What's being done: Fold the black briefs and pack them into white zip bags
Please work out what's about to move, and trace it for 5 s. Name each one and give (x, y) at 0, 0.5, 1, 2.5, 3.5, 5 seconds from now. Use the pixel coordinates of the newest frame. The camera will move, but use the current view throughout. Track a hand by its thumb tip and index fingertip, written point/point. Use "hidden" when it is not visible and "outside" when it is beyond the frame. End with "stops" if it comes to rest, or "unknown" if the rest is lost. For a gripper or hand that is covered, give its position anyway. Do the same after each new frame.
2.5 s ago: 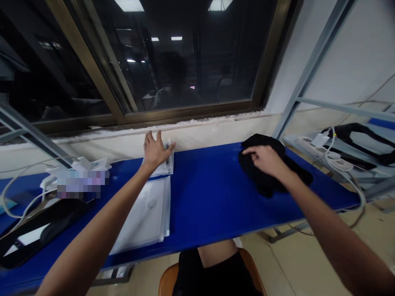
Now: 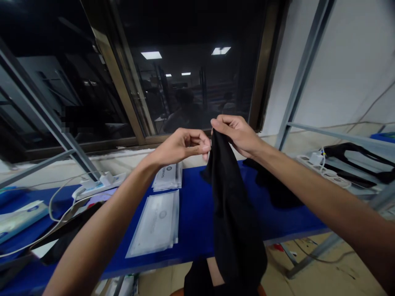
black briefs: (235, 210) (221, 193) (177, 167) (201, 142) (216, 208) (215, 205)
left hand: (205, 150)/(205, 146) (215, 148)/(206, 148) (167, 141)/(151, 140) (144, 133)/(140, 135) (174, 229)/(183, 224) (208, 238)/(207, 201)
right hand: (217, 121)/(227, 134) (212, 125)/(220, 132) (208, 153)/(215, 145) (249, 95)/(251, 94) (258, 207)/(256, 203) (226, 220)/(221, 201)

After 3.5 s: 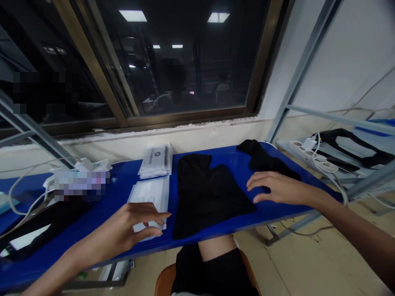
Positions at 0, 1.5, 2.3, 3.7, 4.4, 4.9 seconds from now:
black briefs: (207, 196) (206, 192) (215, 195) (212, 194) (220, 203) (216, 201)
left hand: (159, 220)/(170, 214) (198, 225)/(198, 188) (199, 178)/(198, 166) (210, 226)/(208, 192) (209, 210)/(201, 187) (198, 169)/(193, 164)
right hand: (250, 193)/(249, 189) (217, 205)/(212, 187) (192, 253)/(179, 221) (229, 216)/(217, 192) (194, 174)/(188, 165) (213, 163)/(214, 157)

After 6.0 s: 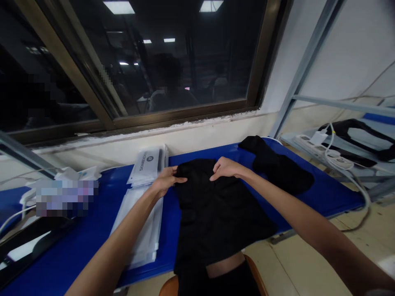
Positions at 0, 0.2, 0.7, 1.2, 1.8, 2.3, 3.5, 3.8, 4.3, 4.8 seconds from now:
black briefs: (216, 214) (216, 210) (213, 200) (217, 194) (215, 200) (215, 199) (217, 211) (216, 219) stops
left hand: (190, 180)/(188, 172) (189, 180)/(188, 171) (181, 176)/(182, 183) (189, 182)/(199, 179) (190, 181)/(195, 174) (193, 177)/(192, 167) (192, 233)/(202, 222) (206, 240)/(206, 206) (211, 256)/(203, 221) (200, 240)/(202, 220)
right hand: (210, 180)/(214, 174) (208, 175)/(211, 171) (213, 169)/(214, 168) (225, 162)/(214, 163) (204, 205)/(194, 179) (228, 168)/(227, 164) (258, 195)/(239, 197) (235, 215)/(219, 195) (199, 207)/(188, 189) (242, 185)/(239, 177)

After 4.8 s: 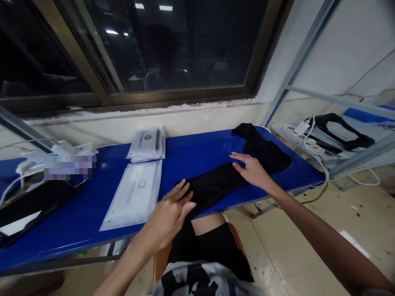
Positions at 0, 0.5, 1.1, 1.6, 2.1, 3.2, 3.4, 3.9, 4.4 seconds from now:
black briefs: (209, 188) (207, 184) (210, 182) (210, 183) (208, 191) (208, 178) (206, 176) (202, 177) (201, 183)
left hand: (193, 200)/(195, 187) (185, 189)/(186, 179) (187, 168)/(198, 163) (199, 162)/(200, 161) (184, 173)/(187, 169) (189, 192)/(202, 181) (207, 199)/(205, 189) (195, 193)/(199, 198) (188, 196)/(189, 200)
right hand: (231, 162)/(229, 156) (228, 163)/(226, 158) (227, 211)/(219, 205) (239, 206)/(222, 202) (232, 183)/(234, 181) (241, 198)/(230, 198) (229, 177)/(219, 179) (184, 168)/(185, 163) (189, 167)/(188, 169)

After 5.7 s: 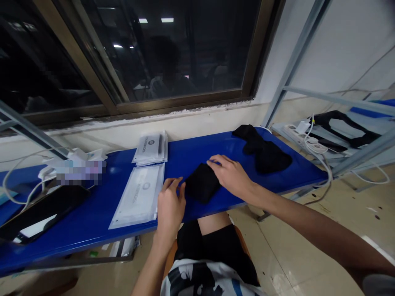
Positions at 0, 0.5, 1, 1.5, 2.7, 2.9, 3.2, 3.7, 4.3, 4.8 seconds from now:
black briefs: (202, 183) (199, 179) (210, 177) (210, 178) (206, 182) (206, 183) (203, 188) (195, 196) (214, 179) (217, 179)
white ROCKBROS zip bag: (139, 195) (139, 195) (139, 195) (139, 195) (139, 195) (139, 195) (139, 195) (139, 195) (139, 193) (141, 187)
left hand: (184, 185)/(185, 178) (197, 186)/(195, 177) (217, 192)/(209, 166) (205, 188)/(209, 182) (189, 178)/(185, 171) (189, 181)/(186, 176) (197, 182)/(192, 172) (201, 182)/(201, 172) (158, 187)/(157, 187) (146, 188)/(151, 185)
right hand: (210, 172)/(203, 168) (199, 191)/(198, 162) (218, 163)/(211, 161) (220, 186)/(217, 168) (207, 167)/(205, 150) (202, 175)/(200, 167) (196, 180)/(194, 171) (208, 157)/(189, 178) (215, 172)/(214, 169) (216, 169)/(215, 168)

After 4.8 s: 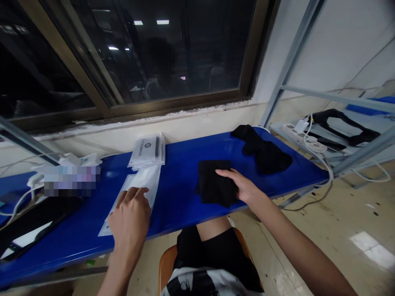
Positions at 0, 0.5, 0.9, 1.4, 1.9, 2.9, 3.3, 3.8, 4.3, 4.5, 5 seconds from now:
black briefs: (217, 183) (205, 201) (208, 191) (206, 199) (217, 204) (200, 188) (201, 202) (189, 196) (169, 177) (184, 172) hidden
white ROCKBROS zip bag: (137, 193) (171, 179) (177, 189) (167, 199) (186, 195) (176, 199) (179, 206) (180, 198) (166, 182) (184, 177) (185, 175)
left hand: (143, 194)/(148, 190) (174, 201)/(182, 177) (184, 217)/(200, 185) (190, 220)/(199, 198) (164, 211)/(155, 190) (171, 194)/(170, 192) (167, 195)/(167, 194) (170, 195)/(170, 188) (155, 181)/(152, 174) (165, 178)/(141, 163) (214, 168)/(215, 164)
right hand: (216, 172)/(215, 171) (197, 196)/(196, 187) (195, 181)/(196, 178) (188, 184)/(185, 187) (205, 182)/(199, 183) (192, 205)/(181, 187) (194, 220)/(171, 196) (196, 198)/(176, 193) (196, 184)/(192, 177) (204, 174)/(200, 172) (215, 168)/(214, 171)

